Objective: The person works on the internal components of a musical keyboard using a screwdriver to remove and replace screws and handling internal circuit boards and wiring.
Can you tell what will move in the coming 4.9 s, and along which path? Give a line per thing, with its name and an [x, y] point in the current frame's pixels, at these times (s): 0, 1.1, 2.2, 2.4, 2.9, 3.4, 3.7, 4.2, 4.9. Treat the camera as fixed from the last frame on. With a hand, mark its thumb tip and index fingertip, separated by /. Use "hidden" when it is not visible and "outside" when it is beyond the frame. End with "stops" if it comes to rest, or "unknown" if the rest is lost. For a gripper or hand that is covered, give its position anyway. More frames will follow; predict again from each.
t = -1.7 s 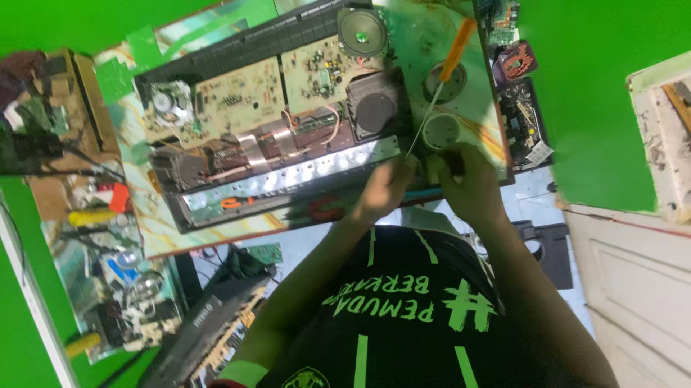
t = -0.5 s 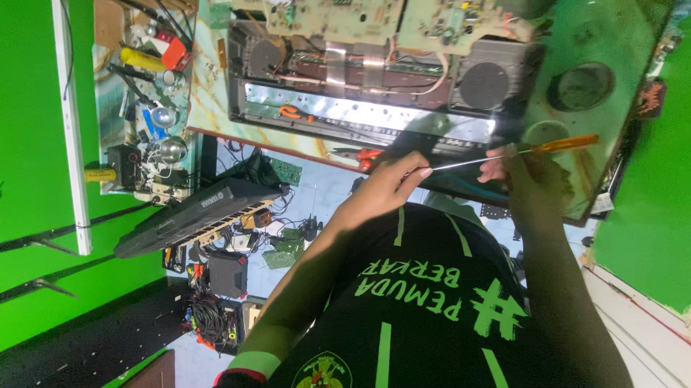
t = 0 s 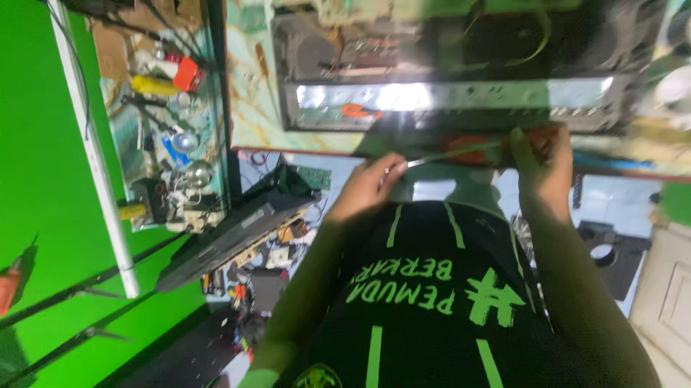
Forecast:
long screwdriver with plain amber handle: [486, 147] [428, 129] hidden hidden hidden hidden hidden hidden hidden
long screwdriver with orange and black handle: [387, 114] [387, 114] [473, 165] [483, 173] [500, 194] [486, 206] [493, 206] [510, 228] [518, 173]
large beige circuit board with round speaker: [378, 9] [378, 9] [378, 9] [378, 9] [378, 9] [378, 9] [378, 9] [378, 9] [433, 57]
left hand: [404, 165]/[404, 162] [363, 135]/[363, 128] [424, 169]/[433, 150] [424, 165]/[431, 146] [400, 113]/[405, 90] [407, 112]/[414, 100] [414, 112]/[420, 99] [402, 75]/[382, 45] [376, 42]/[358, 8]
right hand: [515, 136]/[524, 133] [448, 132]/[457, 122] [450, 138]/[441, 158] [440, 144]/[436, 145] [451, 141]/[450, 129] [450, 145]/[447, 130] [453, 146]/[450, 135] [495, 157]/[497, 147] [524, 122]/[532, 127]

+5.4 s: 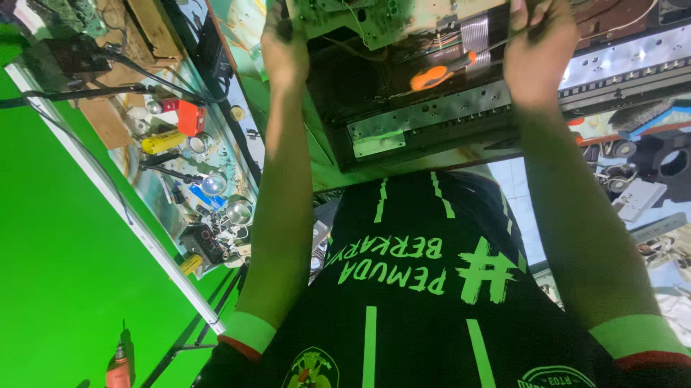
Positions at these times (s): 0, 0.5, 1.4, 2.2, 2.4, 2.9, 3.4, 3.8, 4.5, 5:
long screwdriver with orange and black handle: [475, 55] [502, 49] [516, 42] [500, 75] [488, 68] [475, 85] [469, 82] [475, 85] [509, 161] [488, 129]
large beige circuit board with round speaker: [394, 15] [410, 3] [412, 2] [389, 14] [385, 15] [389, 15] [392, 16] [400, 0] stops
left hand: [300, 21]/outside [301, 31]/[265, 0] [300, 27]/outside [304, 14]/[289, 1] [302, 15]/[288, 1] [304, 17]/[289, 3] [306, 16]/outside [429, 66]/[451, 31] [464, 7]/[473, 14] [466, 12]/[478, 20]
right hand: [516, 13]/[527, 26] outside/[530, 23] outside/[536, 15] [494, 38]/[516, 39] [488, 41]/[508, 42] [489, 38]/[504, 53] [497, 38]/[508, 54] [505, 37]/[517, 53] [499, 77]/[499, 62] [485, 62]/[493, 52]

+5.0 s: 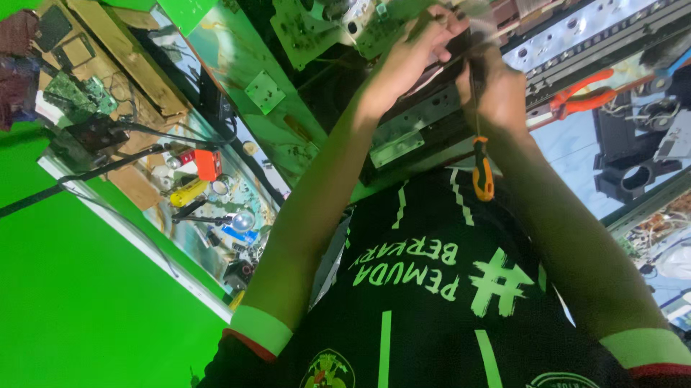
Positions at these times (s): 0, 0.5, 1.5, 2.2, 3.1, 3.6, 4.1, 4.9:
long screwdriver with orange and black handle: [479, 134] [477, 130] [476, 67] [463, 36] [446, 38] [435, 39] [445, 22] [433, 34]
left hand: [436, 24]/[451, 28] [437, 29]/[449, 30] [458, 79]/[485, 44] [441, 45]/[445, 27] [426, 37]/[420, 31] [443, 64]/[436, 18] [446, 59]/[451, 39] [430, 54]/[431, 36]
right hand: [463, 69]/[470, 58] [461, 64]/[469, 51] [456, 54]/[454, 39] [453, 56]/[463, 32] unknown

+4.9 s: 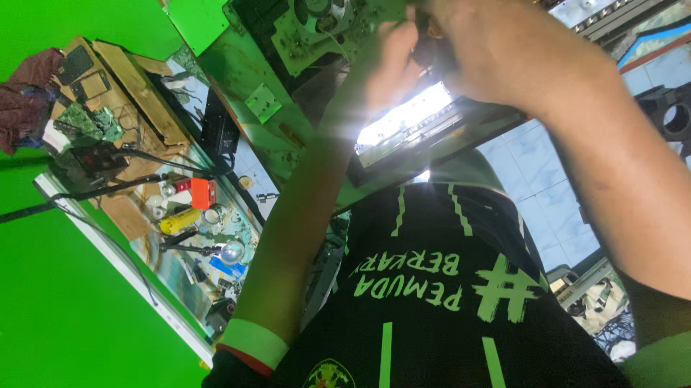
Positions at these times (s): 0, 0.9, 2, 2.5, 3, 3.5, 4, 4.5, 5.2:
long screwdriver with orange and black handle: [432, 29] [435, 9] [410, 73] [411, 75] [434, 91] [372, 177] [383, 177] [374, 180] [362, 183]
left hand: [428, 54]/[428, 37] [424, 30]/[421, 7] [428, 59]/[430, 60] [425, 63]/[428, 68] [440, 96]/[443, 104] [371, 162]/[382, 159] [395, 169]/[400, 164] [385, 173]/[387, 171] [378, 175]/[379, 179]
right hand: [420, 46]/[422, 16] [458, 25]/[466, 4] [455, 60]/[457, 69] [446, 64]/[454, 54] [468, 99]/[472, 92] [465, 116]/[465, 106] [427, 139]/[430, 133] [409, 145]/[413, 137] [414, 170]/[413, 161]

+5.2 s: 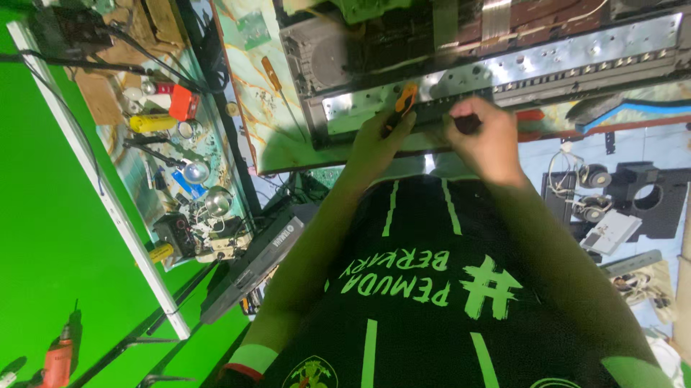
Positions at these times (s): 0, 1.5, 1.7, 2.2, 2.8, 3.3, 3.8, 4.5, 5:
long screwdriver with orange and black handle: [390, 125] [665, 86] [638, 109] [590, 56] [592, 94] [561, 102] [555, 93] [504, 135] [506, 151]
left hand: [411, 120]/[406, 127] [690, 90]/[686, 70] [679, 105]/[660, 66] [460, 139]/[470, 119] [428, 126]/[425, 122] [383, 114]/[382, 99] [382, 103]/[388, 62] [412, 101]/[412, 70] [428, 94]/[440, 71]
right hand: [449, 125]/[452, 115] [653, 128]/[650, 108] [596, 133]/[595, 113] [504, 107]/[495, 104] [452, 122]/[451, 117] [458, 86]/[454, 78] [459, 79]/[456, 70] [444, 106]/[437, 93] [462, 108]/[459, 88]

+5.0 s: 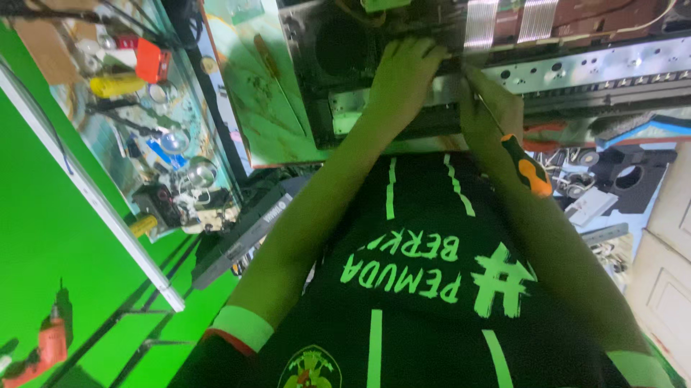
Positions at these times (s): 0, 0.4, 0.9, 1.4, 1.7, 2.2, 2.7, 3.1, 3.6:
long screwdriver with orange and black handle: [504, 135] [512, 129] [499, 61] [513, 43] [489, 42] [440, 36] [422, 12] [413, 34] [418, 14]
left hand: [428, 70]/[443, 45] [429, 84]/[448, 52] [494, 91]/[490, 73] [486, 66]/[501, 45] [477, 69]/[492, 44] [440, 51]/[446, 25] [430, 36]/[428, 9] [410, 32]/[424, 17] [419, 46]/[422, 13]
right hand: [463, 87]/[462, 66] [477, 90]/[472, 77] [480, 76]/[474, 74] [521, 58]/[537, 33] [484, 55]/[490, 31] [442, 55]/[437, 24] [421, 42]/[448, 2] [408, 51]/[409, 23] [407, 28]/outside

